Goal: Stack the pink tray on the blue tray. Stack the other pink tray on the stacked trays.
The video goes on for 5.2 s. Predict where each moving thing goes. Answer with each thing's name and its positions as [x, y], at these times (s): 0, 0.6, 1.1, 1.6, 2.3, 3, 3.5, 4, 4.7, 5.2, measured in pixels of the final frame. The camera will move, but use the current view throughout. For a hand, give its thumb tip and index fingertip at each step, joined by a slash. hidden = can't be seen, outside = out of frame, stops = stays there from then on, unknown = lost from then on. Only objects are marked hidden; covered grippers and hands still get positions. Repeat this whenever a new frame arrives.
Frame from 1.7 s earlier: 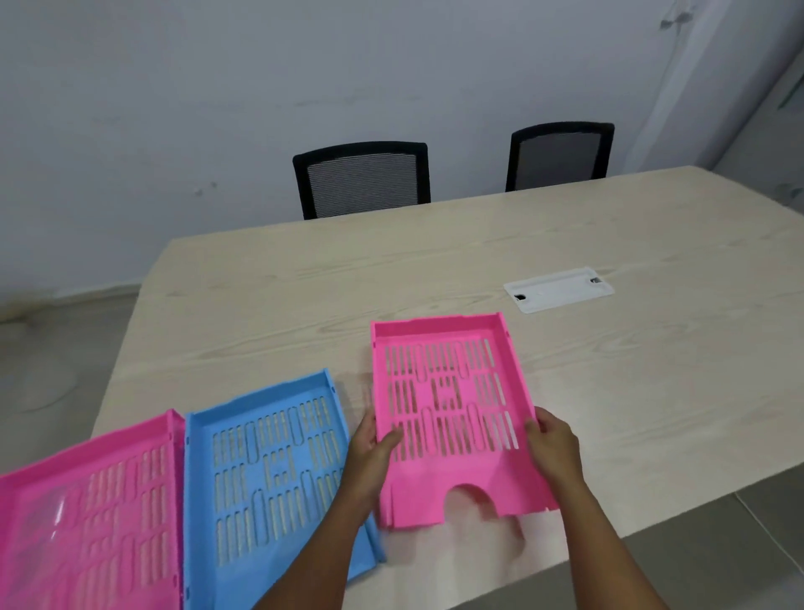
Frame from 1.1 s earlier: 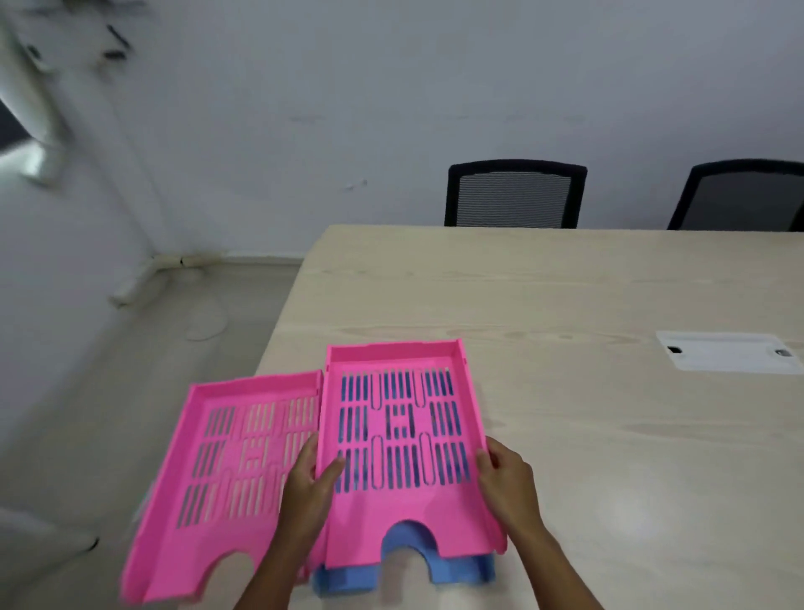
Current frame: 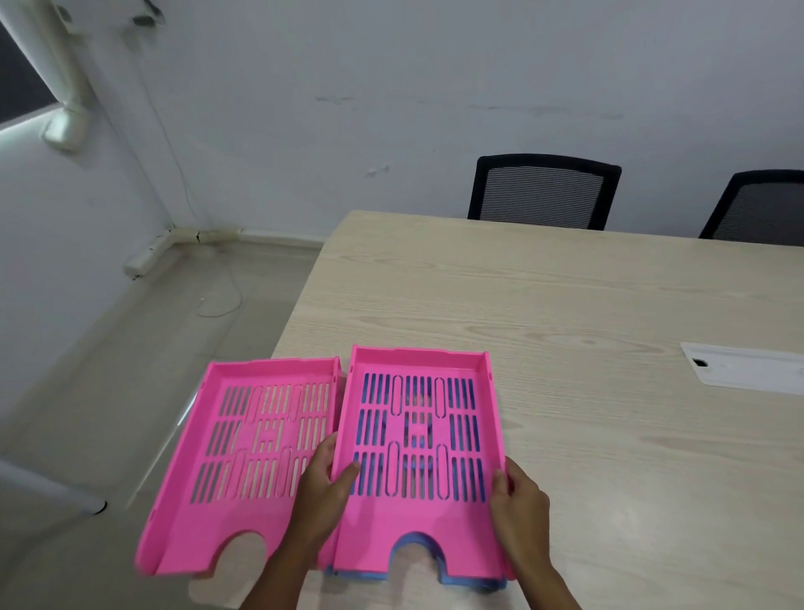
pink slotted plastic tray: [418, 449] [414, 453] [419, 451] [457, 440] [467, 441] [467, 441] [467, 441] [467, 441] [467, 441] [473, 434]
blue slotted plastic tray: [418, 465] [418, 465] [418, 465] [455, 456] [465, 454] stops
pink slotted plastic tray: [263, 452] [263, 452] [263, 452] [263, 452] [263, 452] [258, 453] [283, 408] [448, 409] [475, 422] [473, 422]
left hand: [359, 464]/[339, 432] [350, 463]/[331, 436] [360, 464]/[337, 435] [403, 453]/[388, 425] [313, 446]/[305, 416] [178, 494]/[174, 479] [196, 461]/[183, 447] [366, 433]/[363, 423] [403, 439]/[399, 424] [414, 411]/[416, 414]
right hand: [505, 475]/[486, 477] [499, 481]/[483, 489] [499, 476]/[487, 465] [547, 467]/[529, 478] [450, 403]/[453, 384] [315, 472]/[311, 467] [353, 414]/[358, 386] [537, 426]/[537, 406] [569, 439]/[562, 419] [561, 428]/[539, 434]

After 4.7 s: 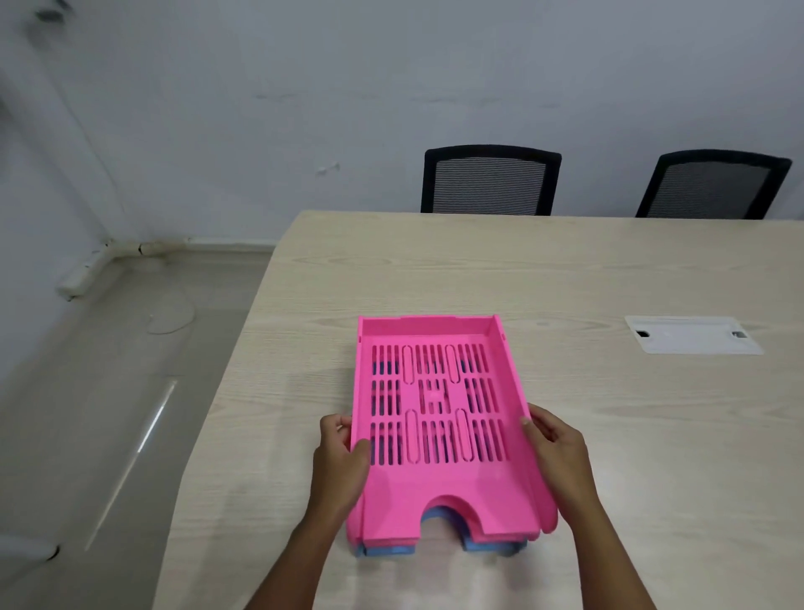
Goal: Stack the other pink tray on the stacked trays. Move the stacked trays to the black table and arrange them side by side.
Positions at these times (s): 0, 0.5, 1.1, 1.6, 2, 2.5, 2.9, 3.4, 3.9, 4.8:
pink slotted plastic tray: [435, 434] [436, 427] [390, 450] [206, 527] outside outside outside outside outside outside
blue slotted plastic tray: [435, 448] [435, 442] [393, 463] [223, 534] outside outside outside outside outside outside
pink slotted plastic tray: [436, 414] [435, 414] [386, 438] [201, 513] outside outside outside outside outside outside
left hand: [364, 441]/[359, 426] [374, 411]/[377, 413] [325, 468]/[330, 467] outside/[115, 596] outside outside outside unknown
right hand: [525, 420]/[518, 402] [517, 410]/[499, 418] [466, 413]/[443, 431] [263, 455]/[257, 478] outside outside outside outside outside outside

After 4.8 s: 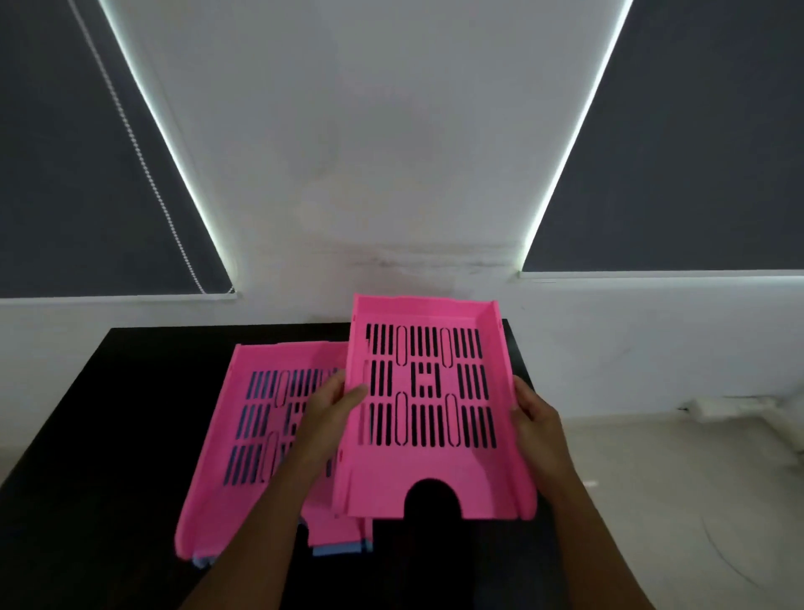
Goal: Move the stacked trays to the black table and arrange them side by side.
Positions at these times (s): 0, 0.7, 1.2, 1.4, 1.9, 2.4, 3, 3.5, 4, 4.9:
pink slotted plastic tray: [286, 435] [286, 435] [286, 435] [286, 435] [286, 435] [297, 435] [180, 416] [125, 459] [142, 463] [158, 457]
pink slotted plastic tray: [426, 397] [461, 455] [463, 447] [466, 446] [458, 444] stops
left hand: [368, 385]/[370, 369] [436, 434]/[409, 425] [429, 425]/[421, 417] [429, 408]/[410, 395] [299, 391]/[288, 368] [219, 432]/[230, 420] [77, 415]/[91, 406] [8, 466]/[26, 456] [37, 467]/[36, 456] [220, 479]/[203, 441]
right hand: [504, 393]/[490, 378] [538, 445]/[523, 436] [543, 435]/[533, 441] [536, 416]/[522, 417] [409, 404]/[419, 388] [358, 422]/[352, 409] [209, 391]/[205, 399] [151, 444]/[146, 431] [184, 437]/[195, 428] [361, 471]/[384, 453]

